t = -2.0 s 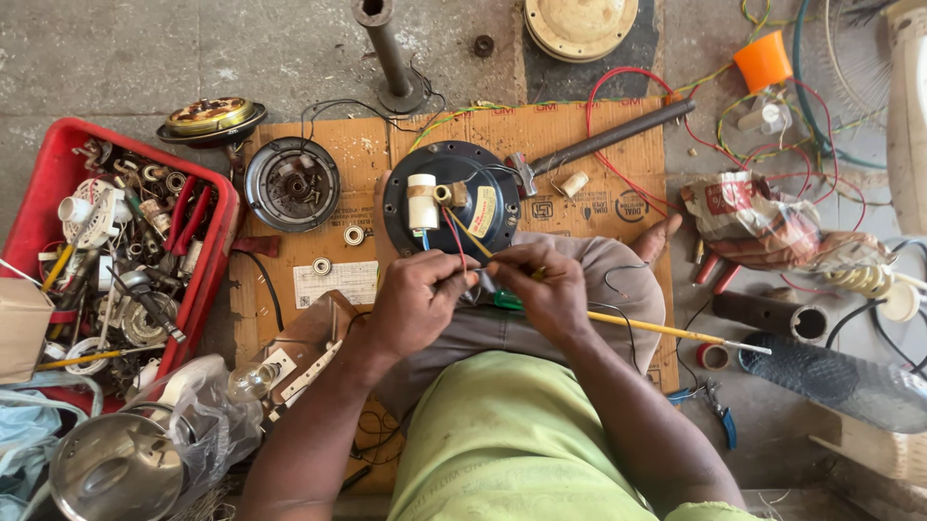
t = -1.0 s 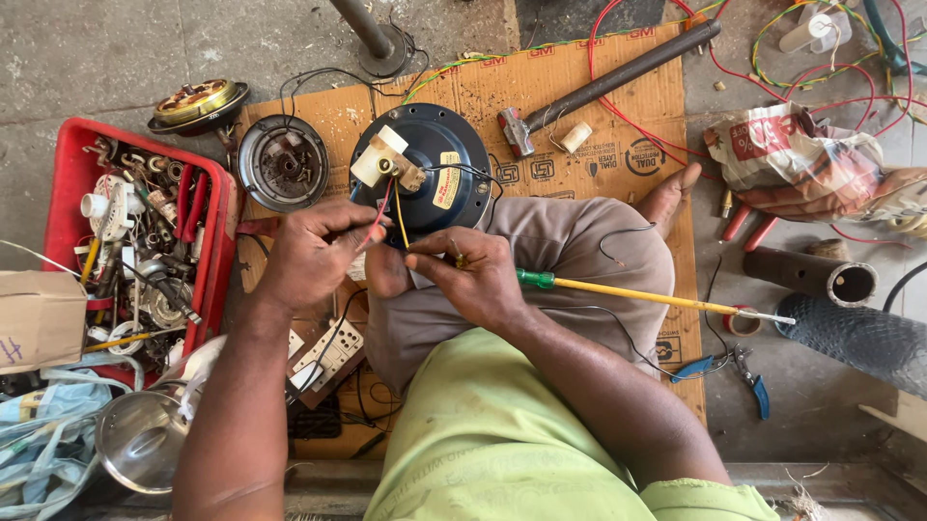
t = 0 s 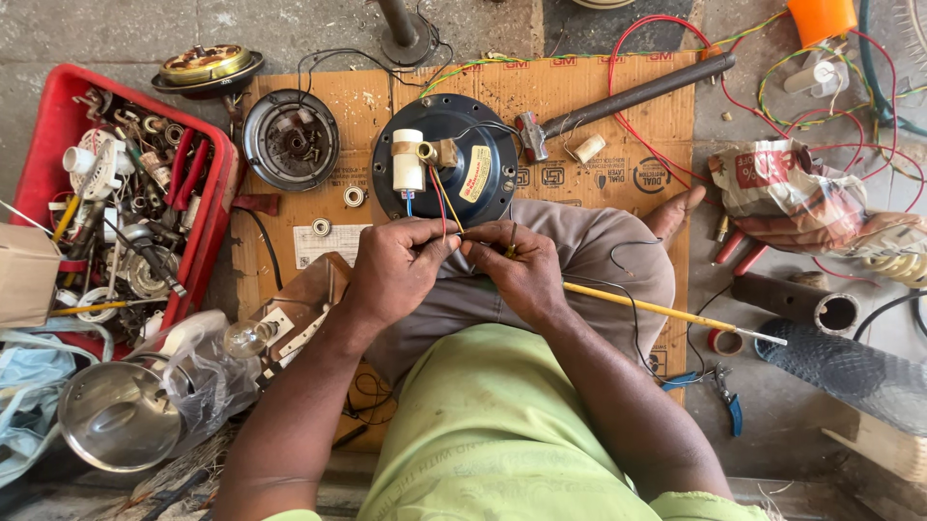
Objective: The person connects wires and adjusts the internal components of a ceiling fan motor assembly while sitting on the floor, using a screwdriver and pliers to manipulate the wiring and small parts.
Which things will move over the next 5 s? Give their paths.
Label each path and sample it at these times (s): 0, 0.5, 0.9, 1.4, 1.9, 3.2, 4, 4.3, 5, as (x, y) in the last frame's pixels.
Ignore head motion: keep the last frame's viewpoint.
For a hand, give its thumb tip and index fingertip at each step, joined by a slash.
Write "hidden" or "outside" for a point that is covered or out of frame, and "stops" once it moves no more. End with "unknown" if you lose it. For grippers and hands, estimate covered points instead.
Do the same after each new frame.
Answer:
dark blue fan motor with capacitor and wires: (443, 162) (441, 160) (445, 161) (437, 173) (439, 168) (446, 169) (449, 171) (449, 177) (455, 179)
small yellow screwdriver: (510, 252) (505, 256) (520, 256) (540, 256) hidden (485, 242) (515, 217) (489, 247) (513, 269)
left hand: (454, 239)/(455, 226) (452, 240)/(453, 226) (465, 230)/(471, 223) (468, 232)/(475, 228) (468, 230)/(467, 225) (460, 228)/(467, 204) (465, 224)/(471, 210) (466, 234)/(473, 216) (469, 236)/(476, 227)
right hand: (469, 247)/(467, 237) (470, 243)/(468, 243) (488, 232)/(480, 232) (502, 239)/(503, 221) (488, 260)/(479, 234) (479, 242)/(480, 229) (474, 239)/(492, 228) (483, 253)/(477, 236) (491, 238)/(479, 247)

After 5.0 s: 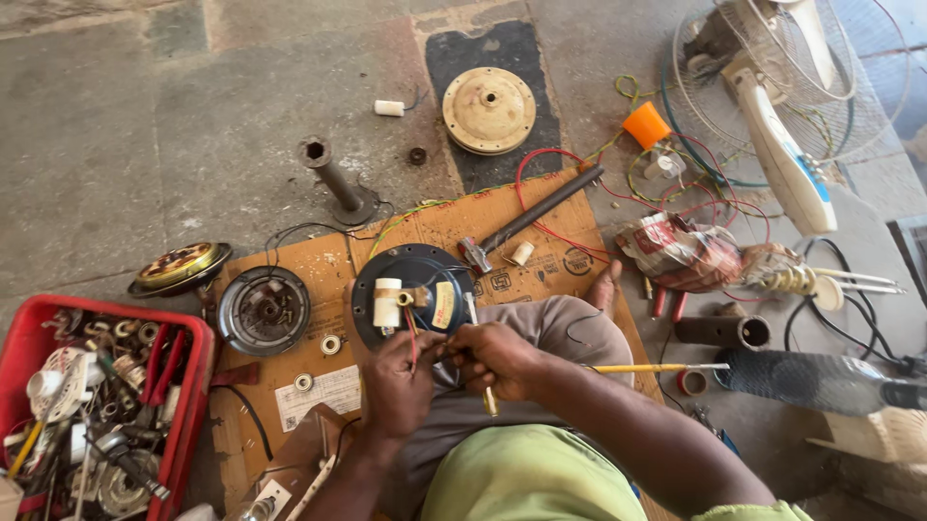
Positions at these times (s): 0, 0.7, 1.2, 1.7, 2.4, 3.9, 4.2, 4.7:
small yellow screwdriver: (481, 362) hidden hidden (496, 333) (465, 306) (455, 345) stops
left hand: (437, 340)/(441, 331) (435, 338)/(442, 329) (429, 345)/(438, 320) (436, 329)/(435, 318) (434, 323)/(435, 315) (381, 377)/(379, 359) (370, 376)/(364, 363) (405, 383)/(415, 368)
right hand: (454, 341)/(447, 351) (461, 336)/(459, 330) (461, 319)/(469, 325) (466, 305)/(461, 310) (447, 307)/(455, 317) (417, 329)/(415, 323) (424, 329)/(420, 330) (414, 340)/(415, 337)

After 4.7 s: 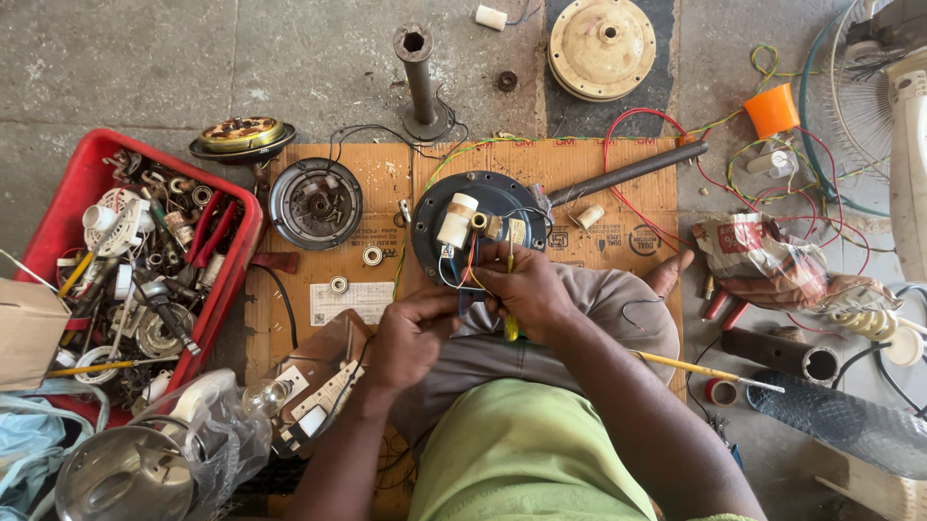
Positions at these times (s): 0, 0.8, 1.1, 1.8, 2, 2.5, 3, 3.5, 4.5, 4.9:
small yellow screwdriver: (510, 289) (508, 291) (532, 279) (527, 278) (529, 278) (540, 297) (554, 306) (559, 302) (536, 287) (537, 283)
left hand: (451, 310)/(464, 298) (457, 236)/(438, 226) (446, 270)/(449, 269) (495, 299)/(480, 240) (488, 282)/(487, 250) (499, 282)/(501, 264) (501, 272)/(501, 266) (490, 275)/(504, 261) (497, 279)/(503, 261) (496, 270)/(493, 260)
right hand: (469, 270)/(470, 267) (473, 267)/(473, 266) (492, 253)/(492, 252) (482, 277)/(474, 267) (486, 275)/(480, 272) (509, 265)/(500, 267) (517, 274)/(512, 272) (516, 291)/(517, 279) (518, 281)/(518, 269) (515, 274)/(532, 269)

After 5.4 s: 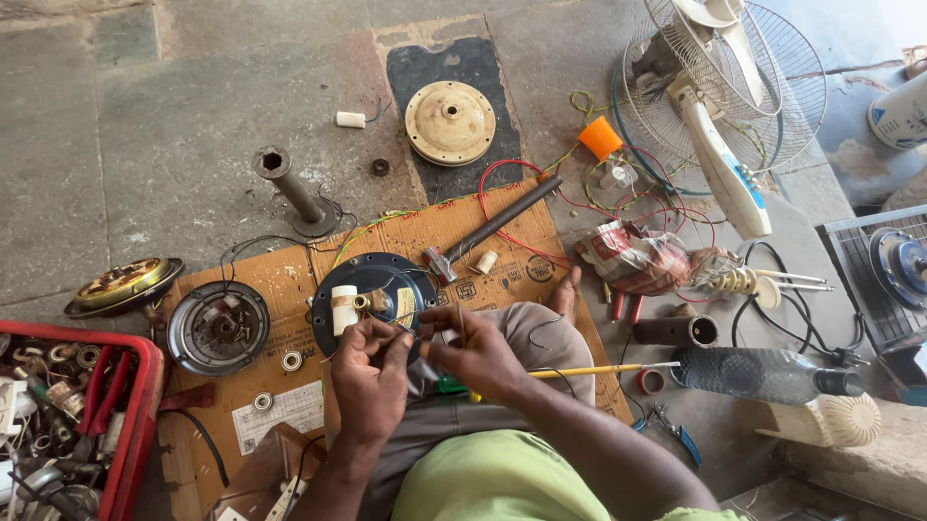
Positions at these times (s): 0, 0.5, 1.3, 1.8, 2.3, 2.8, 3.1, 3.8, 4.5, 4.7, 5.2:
dark blue fan motor with capacitor and wires: (374, 307) (374, 306) (370, 308) (364, 316) (368, 309) (360, 315) (363, 311) (349, 317) (363, 312) stops
small yellow screwdriver: (463, 369) (445, 351) (491, 367) (457, 353) (481, 364) (461, 343) (464, 371) (480, 348) (475, 353) (474, 354) (477, 339)
left hand: (407, 338)/(392, 334) (410, 333)/(415, 316) (409, 338)/(417, 324) (417, 345)/(423, 334) (412, 335)/(418, 328) (408, 345)/(419, 327) (406, 336)/(413, 329) (405, 329)/(408, 320) stops
right hand: (427, 348)/(425, 324) (428, 346)/(426, 334) (455, 322)/(447, 336) (434, 346)/(429, 335) (451, 327)/(445, 338) (433, 341)/(432, 331) (444, 331)/(443, 343) (466, 286)/(468, 314) (427, 314)/(438, 326) (457, 286)/(459, 314) (427, 320)/(430, 326)

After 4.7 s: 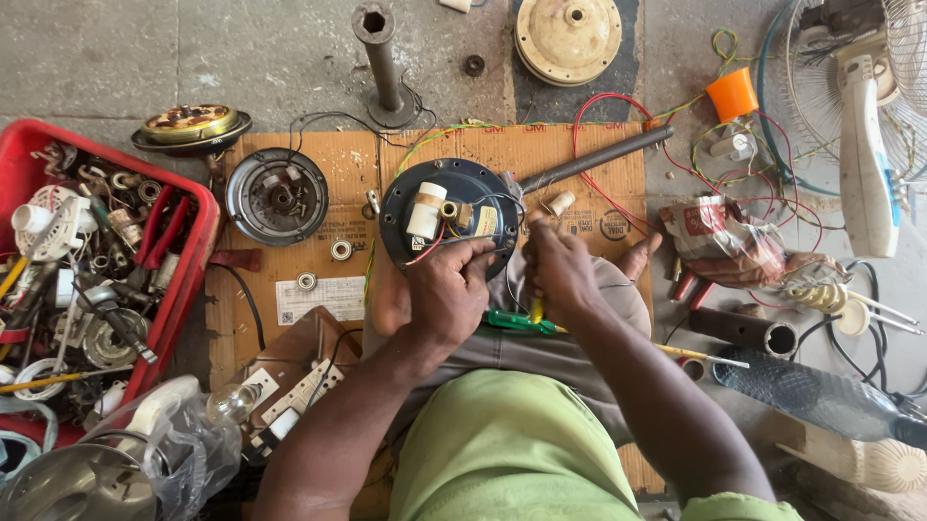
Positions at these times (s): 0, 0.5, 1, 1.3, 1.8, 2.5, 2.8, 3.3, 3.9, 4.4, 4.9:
dark blue fan motor with capacitor and wires: (448, 220) (451, 221) (455, 219) (446, 223) (447, 223) (446, 229) (446, 232) (451, 231) (471, 223) (461, 222) (458, 227)
small yellow screwdriver: (539, 292) (550, 278) (562, 261) (564, 244) (608, 261) (514, 235) (512, 252) hidden hidden (565, 225) (538, 220)
left hand: (489, 253)/(492, 242) (493, 254)/(497, 241) (501, 341)/(492, 336) (437, 308)/(433, 293) (355, 273)/(331, 252) (458, 233)/(460, 219) (467, 224)/(473, 196) (483, 213)/(477, 209) (485, 219)/(492, 204) (498, 216)/(497, 205) (498, 218)/(500, 208)
right hand: (540, 216)/(534, 247) (505, 244)/(504, 251) (545, 205)/(542, 233) (523, 240)/(517, 221) (602, 231)/(593, 220) (467, 232)/(467, 210) (485, 215)/(476, 206) (480, 227)/(488, 216) (487, 212)/(514, 219) (517, 226)/(521, 211) (511, 208)/(514, 196)

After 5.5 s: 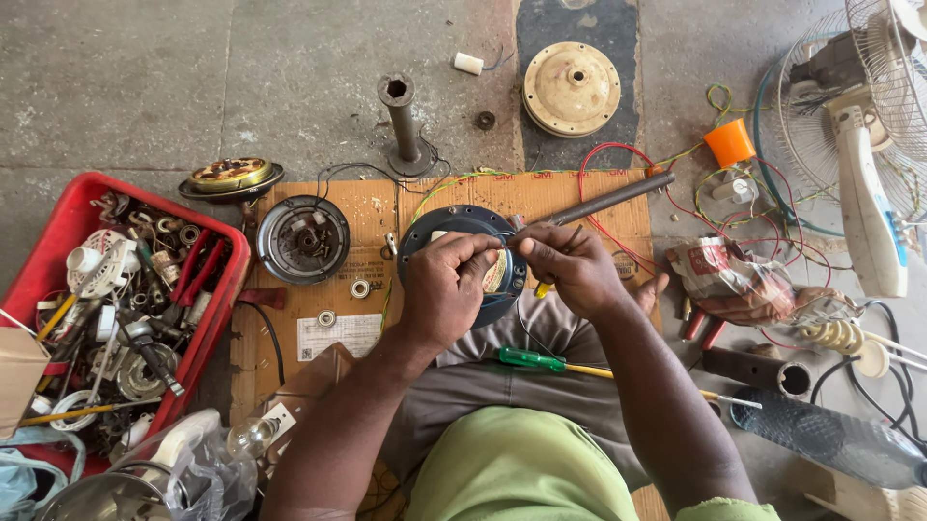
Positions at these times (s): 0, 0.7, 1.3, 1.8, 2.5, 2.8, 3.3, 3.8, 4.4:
dark blue fan motor with capacitor and wires: (461, 265) (461, 264) (471, 248) (502, 258) (470, 288) (453, 284) (447, 274) (452, 261) (444, 258)
small yellow screwdriver: (552, 274) (552, 286) (573, 283) stops
blue-handled pliers: hidden hidden (694, 389) (715, 468) (701, 423) (694, 398) (678, 347) (647, 337) (708, 322)
left hand: (494, 251)/(497, 242) (495, 250)/(495, 240) (474, 318)/(489, 276) (483, 297)/(495, 283) (490, 305)/(495, 288) (484, 302)/(491, 293) (482, 281)/(485, 270) (485, 274)/(485, 266) (479, 274)/(480, 269)
right hand: (529, 246)/(514, 245) (534, 245)/(529, 247) (666, 269)/(660, 265) (741, 472)/(763, 477) (691, 436)/(696, 434) (692, 418)/(696, 413) (705, 377)/(700, 364) (656, 363)/(662, 350) (724, 364)/(733, 316)

